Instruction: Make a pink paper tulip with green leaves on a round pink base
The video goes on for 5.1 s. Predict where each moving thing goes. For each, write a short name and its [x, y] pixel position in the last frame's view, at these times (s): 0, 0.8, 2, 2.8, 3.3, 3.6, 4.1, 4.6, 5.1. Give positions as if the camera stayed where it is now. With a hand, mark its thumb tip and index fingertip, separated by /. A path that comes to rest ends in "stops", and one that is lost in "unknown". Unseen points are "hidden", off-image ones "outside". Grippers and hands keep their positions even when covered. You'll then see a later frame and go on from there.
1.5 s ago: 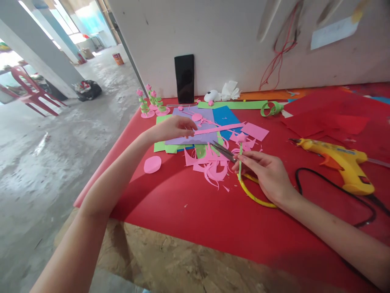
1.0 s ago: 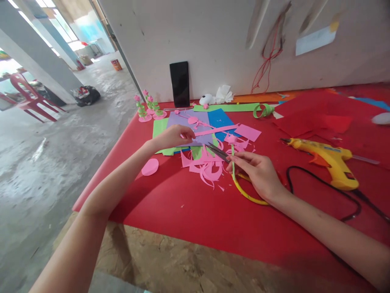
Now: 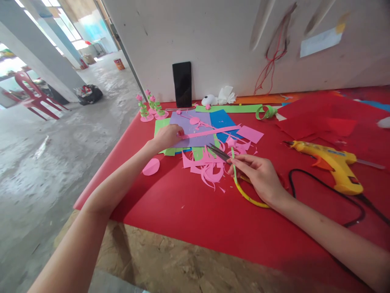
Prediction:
pink paper star flower on a green stem: [232, 150] [252, 141] [265, 140] [278, 128] [272, 136] [256, 148] [257, 148] [290, 121] [299, 126]
curled green paper strip: [266, 112] [266, 112] [266, 107] [225, 152] [229, 165] [227, 179] [232, 175] [233, 184] [235, 188]
left hand: [183, 136]/[183, 137] [247, 124]/[252, 127] [261, 110]/[261, 103] [208, 170]/[219, 156] [203, 164]/[207, 158] [238, 163]/[238, 161] [240, 175]/[240, 161] [242, 178]/[238, 172] [241, 184]/[242, 176]
right hand: [228, 160]/[230, 163] [245, 149]/[241, 154] [257, 146]/[253, 156] [251, 148]/[248, 149] [244, 156]/[240, 157] [234, 170]/[238, 173] [235, 168]/[236, 172] [276, 137]/[247, 149] [269, 145]/[241, 141]

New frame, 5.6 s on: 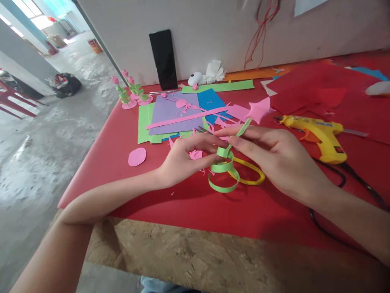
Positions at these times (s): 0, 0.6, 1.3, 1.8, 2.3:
pink paper star flower on a green stem: [252, 118] [241, 119] [233, 128] [221, 134] [224, 136]
left hand: [223, 157]/[224, 151] [226, 156]/[224, 147] [228, 162]/[223, 154] [223, 159]/[215, 151] [224, 164]/[216, 155]
right hand: [219, 139]/[211, 141] [230, 136]/[228, 136] [221, 145]/[222, 143] [263, 116]/[259, 119] unknown

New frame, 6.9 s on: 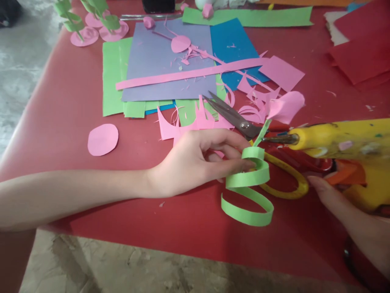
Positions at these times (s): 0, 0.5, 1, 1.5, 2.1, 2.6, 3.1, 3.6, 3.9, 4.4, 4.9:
pink paper star flower on a green stem: [273, 116] [274, 116] [274, 116] [276, 97] [277, 79] [280, 82] [299, 92] [296, 95] [292, 91] [289, 80] [306, 74]
curled green paper strip: [248, 185] [247, 184] [243, 183] [245, 170] [251, 169] [254, 164] [253, 158] [249, 159] [248, 158] [255, 151] [262, 146]
left hand: [259, 165]/[249, 157] [258, 168]/[247, 159] [264, 174]/[245, 157] [270, 166]/[246, 141] [278, 153]/[245, 130] [279, 152]/[252, 133] [274, 157]/[262, 137] [259, 151]/[265, 137] [260, 148]/[263, 135] [272, 156]/[261, 135] unknown

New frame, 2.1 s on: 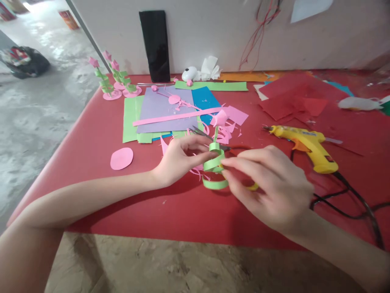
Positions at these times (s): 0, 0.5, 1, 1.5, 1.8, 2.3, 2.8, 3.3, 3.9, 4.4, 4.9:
pink paper star flower on a green stem: [218, 125] [220, 126] [228, 130] [229, 131] [227, 130] [224, 125] [227, 124] [219, 129] [219, 131] [214, 134] [213, 133]
curled green paper strip: [214, 166] [218, 165] [217, 162] [216, 163] [216, 163] [218, 159] [219, 155] [218, 153] [217, 151] stops
left hand: [223, 157]/[212, 148] [224, 156]/[215, 149] [223, 159]/[218, 151] [218, 158]/[220, 150] [218, 156]/[219, 149] [223, 159]/[219, 150] [229, 154]/[219, 145] [231, 151]/[218, 143] [224, 149]/[217, 140] [220, 146]/[213, 138] [221, 144]/[210, 142]
right hand: [223, 167]/[222, 162] [215, 163]/[221, 167] [212, 164]/[209, 164] [211, 163]/[209, 168] [213, 163]/[208, 166] [213, 164]/[209, 164] [215, 162]/[213, 162] [215, 162]/[213, 164] [215, 164]/[214, 167] stops

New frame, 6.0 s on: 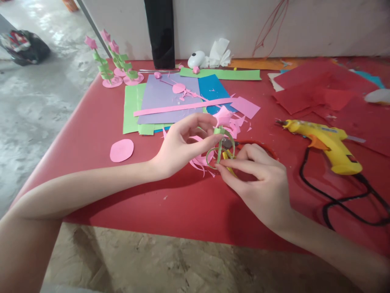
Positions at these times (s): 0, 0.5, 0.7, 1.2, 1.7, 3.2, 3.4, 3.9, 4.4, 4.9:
pink paper star flower on a green stem: [222, 125] [221, 126] [220, 125] [220, 126] [217, 130] [220, 145] [218, 143] stops
curled green paper strip: [221, 145] [221, 145] [221, 145] [220, 146] [219, 149] [227, 161] [225, 162] [224, 163] [223, 164] [224, 166]
left hand: [225, 138]/[212, 133] [223, 139]/[210, 134] [224, 139]/[211, 134] [224, 139]/[212, 136] [224, 141]/[210, 138] [223, 151]/[218, 148] [223, 151]/[218, 146] [223, 150]/[218, 147] [221, 150]/[217, 148] [223, 153]/[218, 151]

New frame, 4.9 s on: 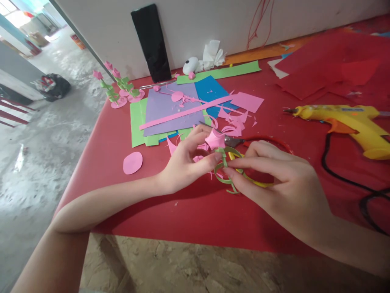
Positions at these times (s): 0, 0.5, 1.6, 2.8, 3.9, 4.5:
pink paper star flower on a green stem: [218, 145] [220, 147] [241, 116] [313, 48] [358, 14] [346, 25]
curled green paper strip: [227, 168] [227, 169] [250, 138] [291, 117] [298, 107] [288, 105]
left hand: [224, 155]/[220, 154] [224, 155]/[221, 149] [234, 167]/[235, 174] [235, 106]/[236, 97] [261, 127]/[264, 121] [278, 141]/[256, 145]
right hand: [228, 164]/[225, 170] [227, 164]/[225, 170] [246, 139]/[243, 144] [300, 92]/[283, 103] [311, 77]/[294, 81] [304, 91]/[288, 92]

